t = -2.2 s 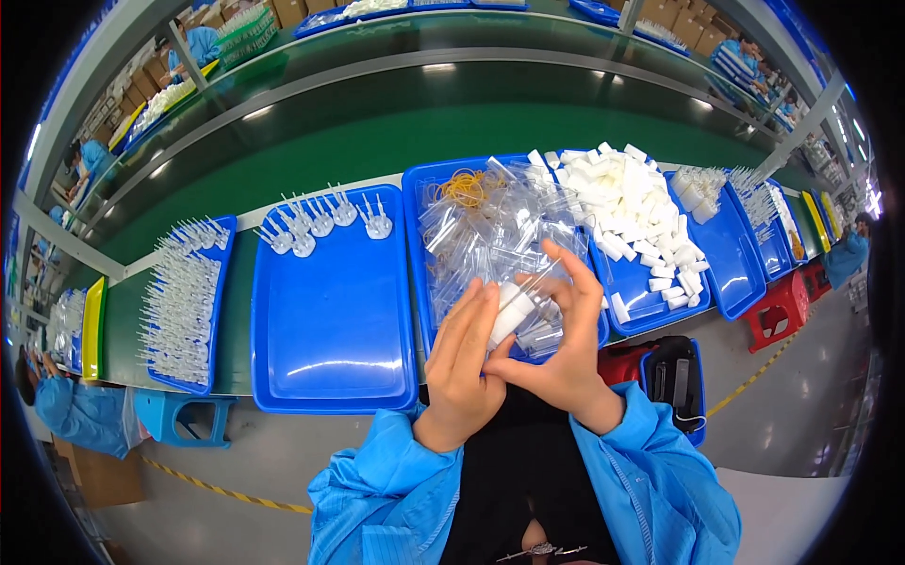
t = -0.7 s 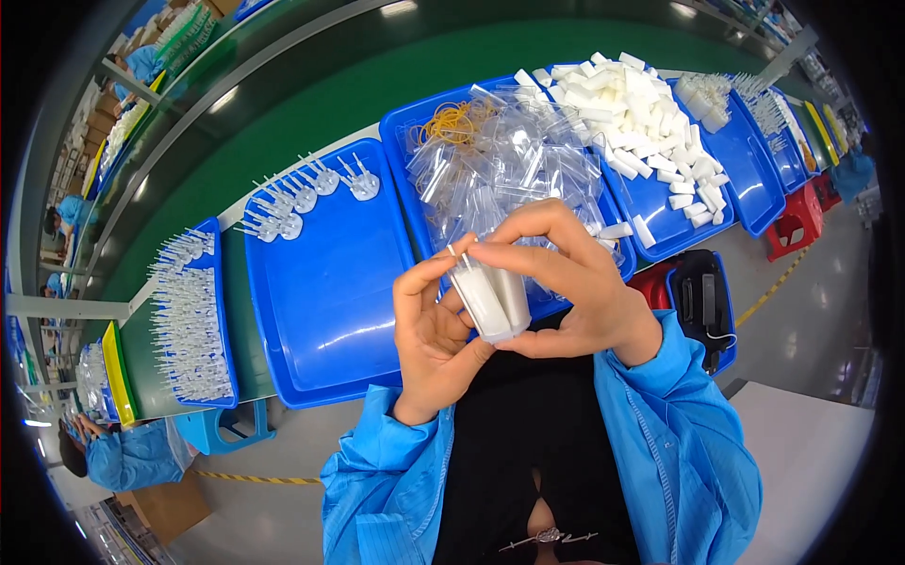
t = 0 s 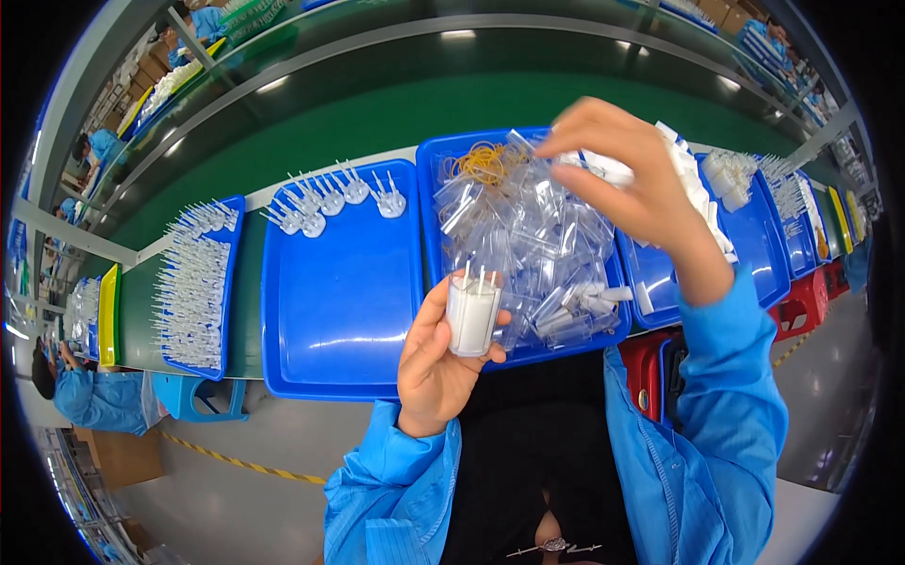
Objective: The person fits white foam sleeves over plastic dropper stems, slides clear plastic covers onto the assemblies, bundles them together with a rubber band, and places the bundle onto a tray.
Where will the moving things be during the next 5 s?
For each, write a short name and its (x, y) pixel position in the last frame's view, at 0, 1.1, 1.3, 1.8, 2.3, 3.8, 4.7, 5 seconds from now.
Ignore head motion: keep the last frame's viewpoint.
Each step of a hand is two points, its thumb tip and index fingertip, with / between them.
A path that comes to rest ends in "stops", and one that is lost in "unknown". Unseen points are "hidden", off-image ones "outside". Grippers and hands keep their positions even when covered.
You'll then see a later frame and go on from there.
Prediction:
white foam bundle in clear covers: (472, 315) (484, 311) (499, 316) (511, 344) (507, 317) (744, 201) stops
yellow rubber band: hidden hidden hidden (490, 350) (507, 331) hidden hidden hidden
white plastic base with dropper stems: (286, 222) (286, 222) (286, 222) (286, 222) (286, 222) (297, 222) (548, 329) (592, 327)
pair of white foam sleeves: hidden hidden hidden hidden hidden hidden (668, 284) (614, 316)
left hand: (437, 323)/(462, 267) (447, 321)/(468, 277) (493, 328)/(489, 283) (469, 372)/(481, 312) (497, 346)/(486, 294) (348, 221)/(340, 213) (495, 336)/(503, 319) (543, 335)/(554, 317)
right hand: (562, 182)/(551, 159) (589, 236)/(548, 186) (521, 338)/(490, 281) (600, 333)/(547, 279) (552, 363)/(538, 285) (723, 239)/(724, 230) (682, 281)/(692, 259) (626, 316)/(644, 303)

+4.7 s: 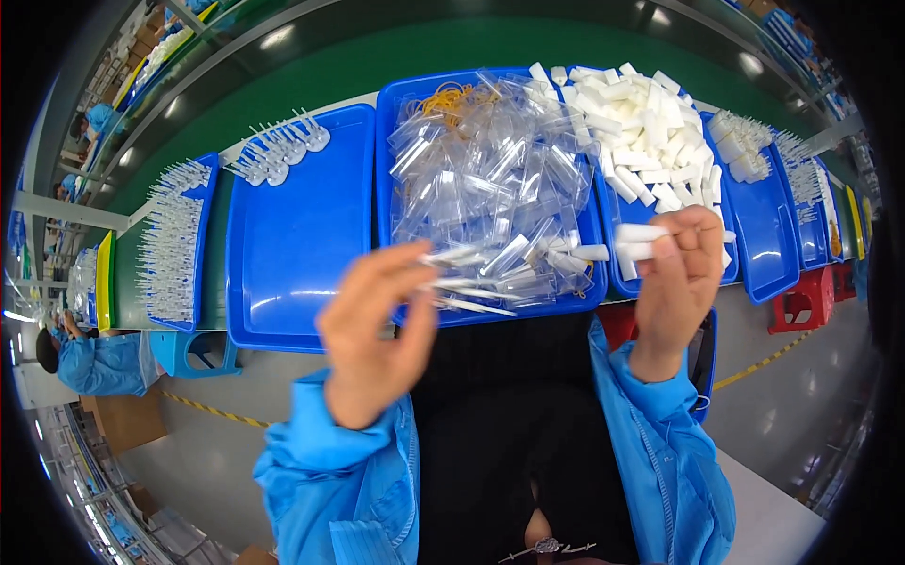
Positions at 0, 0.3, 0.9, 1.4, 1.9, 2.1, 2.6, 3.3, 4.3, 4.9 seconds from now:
white plastic base with dropper stems: (455, 282) (518, 284) (515, 274) (512, 275) (537, 274) (554, 284) (523, 280) (504, 274) (501, 271) (514, 275)
pair of white foam sleeves: (642, 242) (570, 274) (545, 274) (536, 274) (523, 297) (524, 313) (535, 308) (531, 297) hidden hidden
white foam sleeve: hidden hidden hidden hidden hidden hidden (664, 215) (553, 272) (527, 277) (528, 280)
left hand: (423, 289)/(428, 270) (483, 292)/(493, 271) (502, 284)/(509, 265) (499, 297)/(508, 262) (512, 317)/(520, 277) (497, 307)/(508, 294) (503, 297)/(508, 282) (499, 298)/(504, 277) (505, 300)/(508, 255) (501, 301)/(511, 266)
right hand: (660, 239)/(674, 214) (586, 275)/(608, 262) (574, 271)/(580, 259) (563, 285)/(568, 262) (553, 305)/(552, 283) (665, 231)/(667, 210) (672, 227)/(670, 195) (575, 275)/(576, 269) (552, 274)/(542, 240) (626, 203)/(627, 188)

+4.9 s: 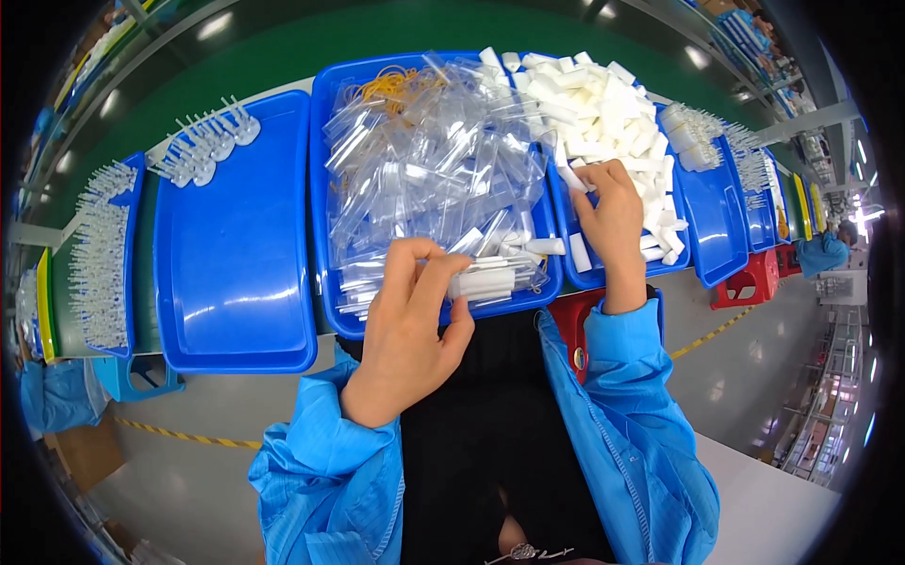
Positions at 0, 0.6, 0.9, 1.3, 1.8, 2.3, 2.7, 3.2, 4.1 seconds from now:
white plastic base with dropper stems: (481, 281) (472, 280) (486, 278) (491, 280) (493, 273) (495, 273) (498, 271) (494, 269) (485, 265)
white foam sleeve: (574, 179) (617, 198) (580, 250) (504, 268) (492, 270) (500, 253) (495, 250) hidden hidden
white foam sleeve: hidden (582, 184) (582, 184) (582, 184) (582, 184) (582, 184) (584, 183) (549, 261) (532, 259)
left hand: (455, 303)/(465, 266) (445, 302)/(448, 268) (457, 287)/(454, 274) (459, 289)/(465, 274) (462, 293)/(468, 278) (444, 303)/(463, 273) (461, 289)/(459, 275) (457, 285)/(464, 273) (455, 283)/(453, 273)
right hand: (577, 194)/(579, 178) (618, 205)/(625, 198) (604, 243)/(602, 229) (527, 273)/(544, 261) (516, 285)/(525, 269) (576, 248)/(583, 235) (586, 192)/(590, 177) (571, 258)/(593, 232) (564, 259)/(565, 244)

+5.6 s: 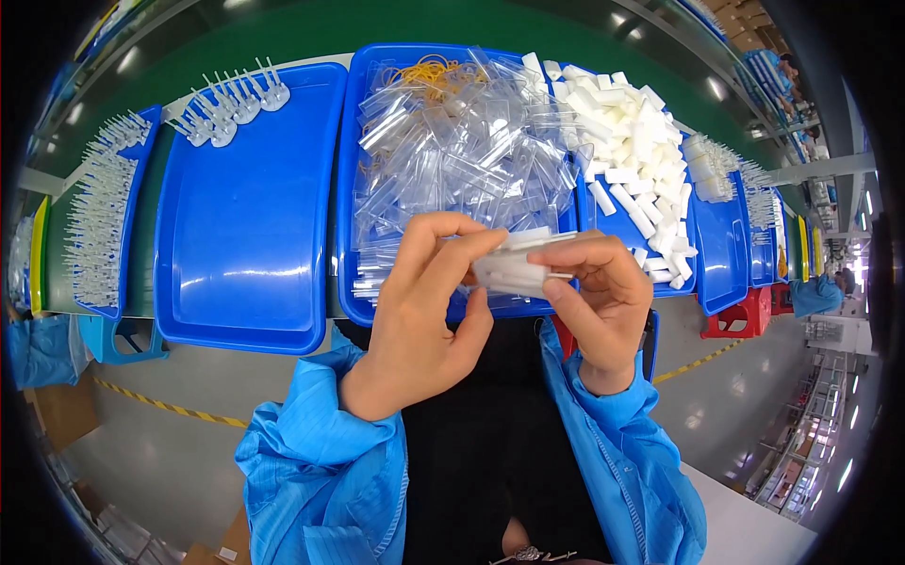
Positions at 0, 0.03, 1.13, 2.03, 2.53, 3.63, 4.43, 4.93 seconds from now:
white plastic base with dropper stems: (512, 266) (510, 268) (514, 261) (506, 263) (504, 262) (404, 277) (483, 325) (478, 329)
white foam sleeve: (602, 198) (602, 198) (599, 252) (541, 259) (504, 267) hidden hidden hidden
left hand: (475, 288)/(499, 252) (477, 291)/(504, 251) (480, 274)/(478, 262) (471, 278)/(470, 268) (468, 290)/(469, 236) (430, 348)/(402, 251) (492, 370)/(454, 268) (463, 357)/(457, 289)
right hand: (548, 283)/(551, 256) (551, 284)/(552, 256) (613, 260)/(615, 229) (564, 258)/(581, 245) (531, 280)/(545, 254) (415, 219)/(375, 176) (567, 237)/(574, 192) (581, 213)/(596, 190)

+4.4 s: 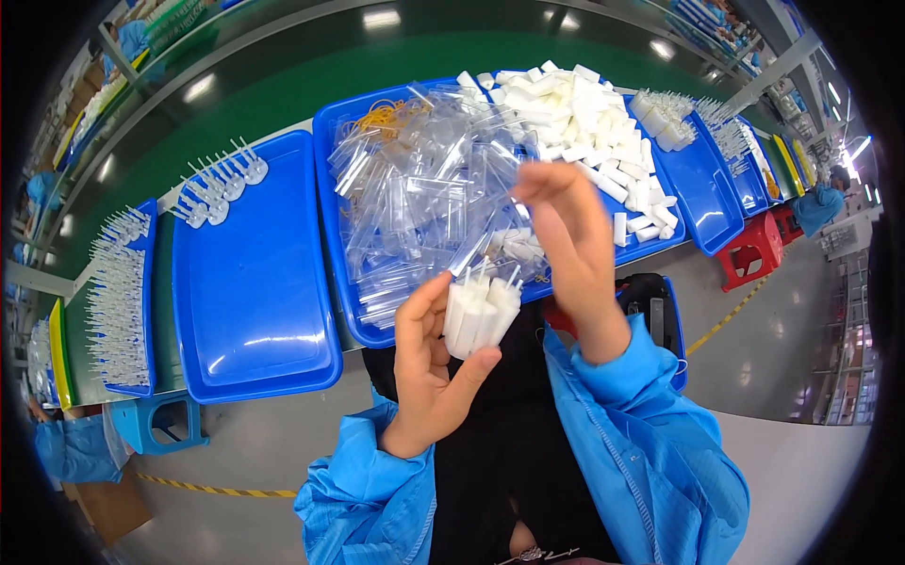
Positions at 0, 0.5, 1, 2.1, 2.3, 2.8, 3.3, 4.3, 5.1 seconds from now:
white plastic base with dropper stems: (479, 314) (477, 319) (469, 310) (443, 323) (454, 315) (462, 319) (461, 316) stops
clear plastic cover: hidden (536, 173) (568, 263) (505, 350) (513, 350) (505, 356) (550, 289) (520, 300) (512, 298)
left hand: (500, 353)/(441, 270) (470, 348)/(449, 289) (459, 333)/(445, 298) (449, 344)/(435, 322) (464, 335)/(453, 314) (485, 339)/(473, 318) (483, 332)/(472, 300) (478, 329)/(468, 296) (478, 329)/(473, 304)
right hand: (527, 212)/(524, 174) (541, 193)/(548, 169) (578, 276)/(572, 248) (523, 353)/(503, 337) (530, 356)/(510, 340) (524, 358)/(510, 342) (563, 303)/(556, 274) (540, 299)/(536, 271) (532, 306)/(535, 275)

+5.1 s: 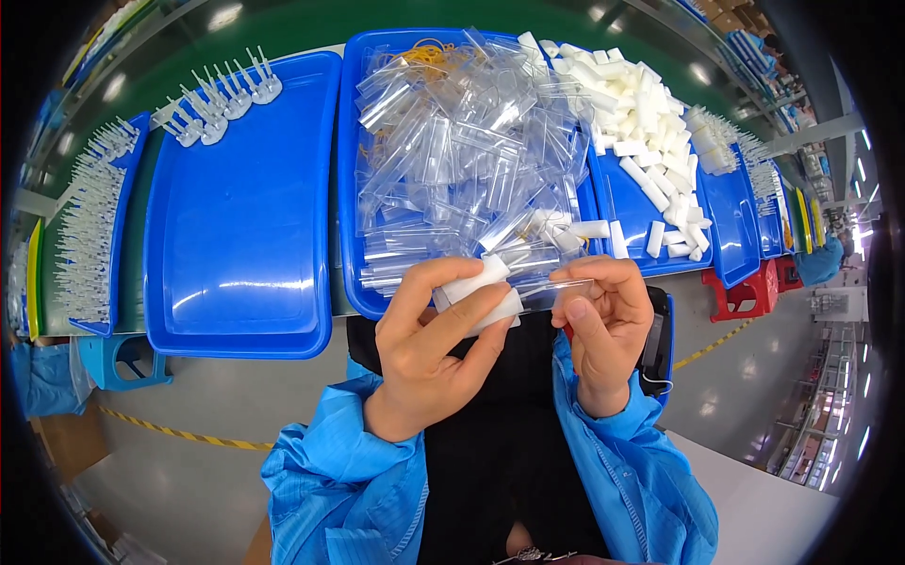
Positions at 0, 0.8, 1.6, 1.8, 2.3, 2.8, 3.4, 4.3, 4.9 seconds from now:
white plastic base with dropper stems: (479, 295) (498, 278) (506, 277) (480, 279) (488, 293) (483, 291) (485, 296) (484, 293) (494, 285)
clear plastic cover: (549, 290) (543, 258) (520, 277) (492, 293) (503, 313) hidden hidden hidden hidden
clear plastic cover: hidden hidden hidden hidden (593, 204) (578, 335) (586, 281) (557, 290) (549, 266)
left hand: (500, 318)/(505, 288) (493, 310)/(524, 261) (510, 312)/(488, 260) (481, 319)/(465, 271) (476, 329)/(472, 307) (492, 317)/(478, 278) (501, 323)/(488, 291) (503, 319)/(502, 288) (492, 316)/(507, 282)
right hand: (570, 304)/(580, 269) (510, 312)/(581, 221) (514, 305)/(560, 234) (604, 210)/(617, 187) (585, 226)/(605, 182) (576, 359)/(579, 314) (609, 286)/(619, 239) (576, 308)/(594, 272) (550, 284)/(585, 236)

